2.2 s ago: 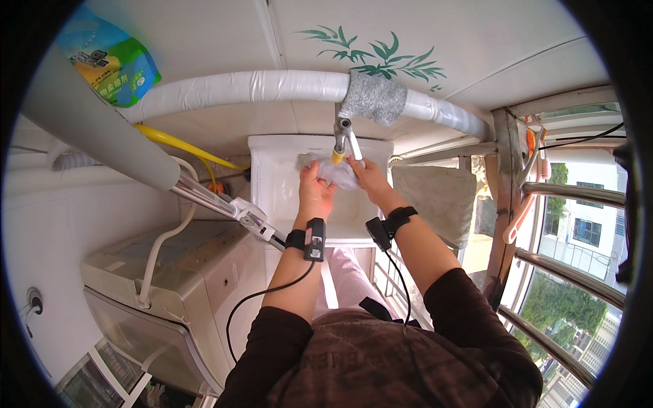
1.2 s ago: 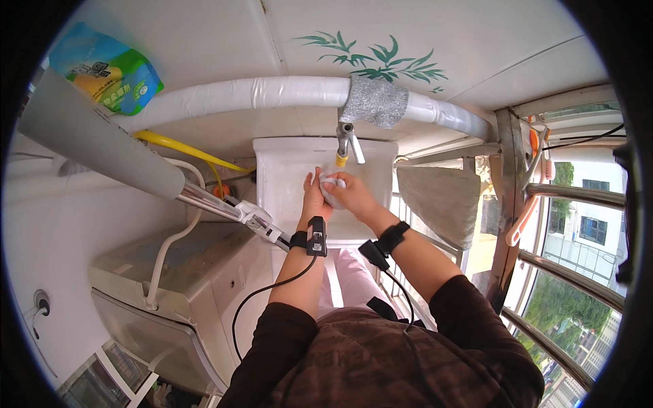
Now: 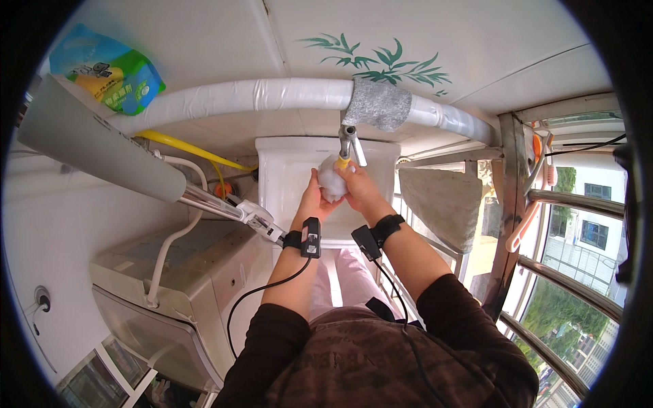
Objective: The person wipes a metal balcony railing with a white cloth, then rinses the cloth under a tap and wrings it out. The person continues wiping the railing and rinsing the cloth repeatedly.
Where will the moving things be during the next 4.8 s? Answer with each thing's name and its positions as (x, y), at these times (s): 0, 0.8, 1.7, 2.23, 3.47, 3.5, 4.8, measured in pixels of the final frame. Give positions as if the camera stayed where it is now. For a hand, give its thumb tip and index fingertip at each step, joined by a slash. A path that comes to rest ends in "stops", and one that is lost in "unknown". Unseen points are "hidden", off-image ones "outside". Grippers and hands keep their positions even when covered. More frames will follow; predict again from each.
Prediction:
white cloth: (331, 181) (335, 183) (337, 181) (343, 187) (341, 185) (342, 186) (336, 189)
left hand: (318, 167)/(328, 168) (318, 169)/(330, 165) (321, 166)/(332, 164) (328, 164)/(342, 166) (329, 172)/(321, 160) (327, 173)/(319, 162) (328, 172)/(328, 174)
right hand: (337, 164)/(333, 163) (342, 165)/(341, 169) (336, 173)/(337, 170) (345, 167)/(345, 169) (346, 176)/(341, 168) (349, 173)/(343, 167) (356, 158)/(350, 164)

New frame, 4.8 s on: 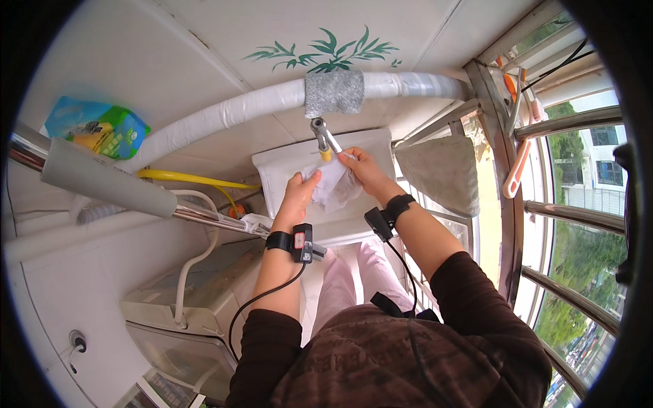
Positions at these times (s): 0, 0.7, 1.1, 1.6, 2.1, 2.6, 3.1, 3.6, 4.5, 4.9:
white cloth: (333, 185) (325, 166) (327, 180) (341, 184) (330, 184) (331, 186) (327, 179) (346, 178) (331, 180) (323, 169)
left hand: (320, 170)/(322, 172) (317, 158)/(331, 162) (313, 161)/(321, 165) (333, 169)/(337, 167) (312, 168)/(326, 170) (316, 167)/(320, 167) (290, 162)/(294, 162) (322, 168)/(338, 165) (312, 173)/(327, 171) (330, 168)/(334, 167)
right hand: (344, 150)/(340, 157) (323, 167)/(327, 169) (329, 164)/(328, 169) (343, 141)/(337, 148) (323, 187)/(322, 178) (339, 174)/(340, 176) (353, 164)/(350, 162) (338, 178)/(339, 176) (326, 169)/(326, 165) (324, 173)/(330, 171)

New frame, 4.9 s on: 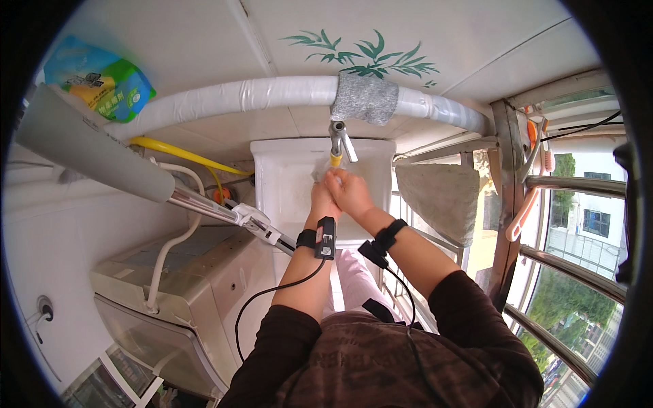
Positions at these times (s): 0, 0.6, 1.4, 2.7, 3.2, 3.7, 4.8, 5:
white cloth: (324, 170) (323, 183) (334, 179) (340, 182) (325, 180) (327, 177) (341, 191) (334, 184)
left hand: (331, 171)/(335, 170) (311, 174)/(321, 174) (320, 169)/(323, 166) (331, 178)/(331, 175) (317, 164)/(329, 172) (323, 165)/(333, 168) (331, 167)/(338, 167) (323, 175)/(320, 174)
right hand: (326, 176)/(331, 174) (334, 166)/(332, 165) (345, 179)/(341, 174) (350, 160)/(337, 168) (318, 181)/(318, 184) (329, 166)/(330, 174) (338, 159)/(341, 164) (349, 155)/(341, 161)

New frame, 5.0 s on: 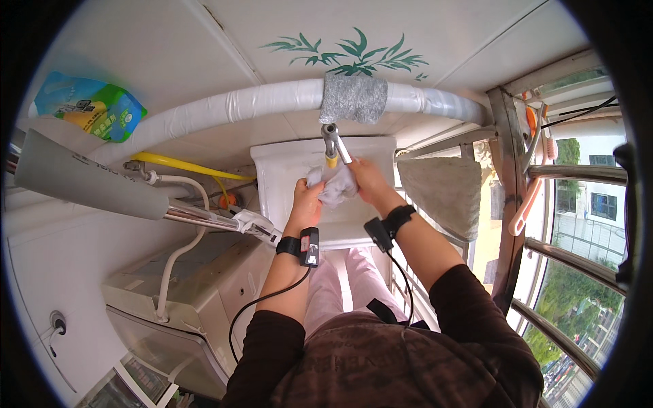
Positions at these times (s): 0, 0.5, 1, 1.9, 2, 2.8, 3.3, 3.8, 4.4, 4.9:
white cloth: (335, 185) (343, 192) (332, 195) (344, 179) (344, 179) (351, 172) (361, 184) (360, 181) (336, 176) (339, 174)
left hand: (323, 177)/(320, 175) (332, 170)/(338, 172) (319, 168)/(331, 171) (332, 174)/(331, 169) (331, 184)/(328, 173) (303, 189)/(307, 178) (346, 199)/(347, 193) (335, 178)/(335, 172) (292, 172)/(294, 165) (290, 177)/(290, 176)
right hand: (348, 155)/(340, 161) (339, 159)/(343, 165) (320, 166)/(327, 168) (359, 142)/(354, 151) (366, 140)/(357, 149) (389, 143)/(377, 145) (382, 147)/(381, 156) (386, 158)/(394, 164) (392, 160)/(383, 155) (405, 146)/(399, 139)

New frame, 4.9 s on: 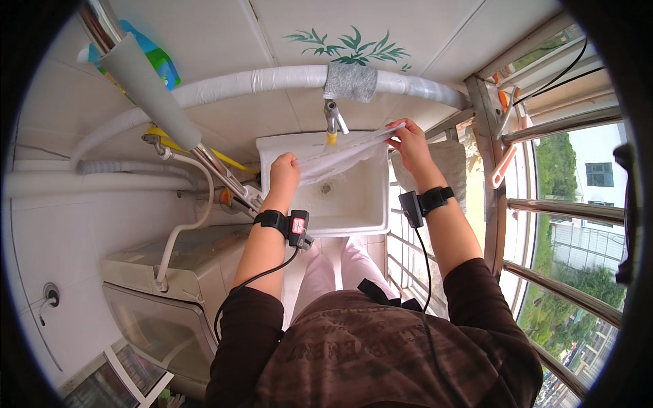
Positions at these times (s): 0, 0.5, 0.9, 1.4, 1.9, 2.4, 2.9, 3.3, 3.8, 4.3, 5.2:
white cloth: (339, 157) (344, 157) (339, 158) (330, 155) (337, 170) (345, 165) (337, 167) (342, 174) (338, 173) (338, 164) (333, 165)
left hand: (294, 161)/(294, 159) (310, 168)/(297, 165) (310, 157)/(299, 157) (348, 173)/(349, 167) (326, 155)/(337, 158) (334, 156)/(332, 153) (326, 157)/(332, 160) (336, 161)/(338, 159) (316, 155)/(336, 163) (326, 145)/(322, 145) (324, 146)/(324, 149)
right hand: (396, 132)/(391, 125) (398, 134)/(393, 127) (370, 163)/(372, 155) (334, 154)/(339, 149) (329, 177)/(334, 172) (350, 145)/(348, 150) (329, 170)/(334, 168) (338, 153)/(341, 156) (333, 153)/(332, 153) (350, 150)/(342, 157) (339, 161)/(339, 153)

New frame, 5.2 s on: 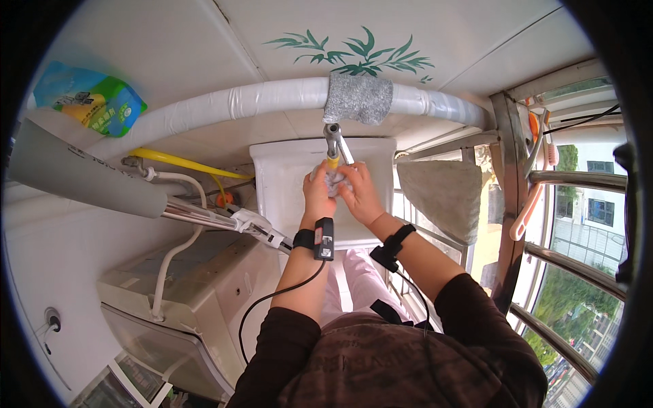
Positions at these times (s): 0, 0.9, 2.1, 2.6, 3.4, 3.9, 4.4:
white cloth: (334, 183) (332, 178) (337, 179) (332, 175) (323, 170) (333, 161) (320, 186)
left hand: (323, 161)/(323, 162) (310, 158)/(318, 161) (318, 156)/(323, 157) (313, 157)/(320, 161) (312, 160)/(324, 161) (330, 152)/(335, 149) (313, 178)/(316, 178)
right hand: (340, 181)/(340, 170) (340, 173)/(341, 166) (344, 164)/(338, 171) (338, 170)/(342, 160) (337, 167)/(336, 165) (369, 150)/(357, 148) (337, 156)/(337, 150)

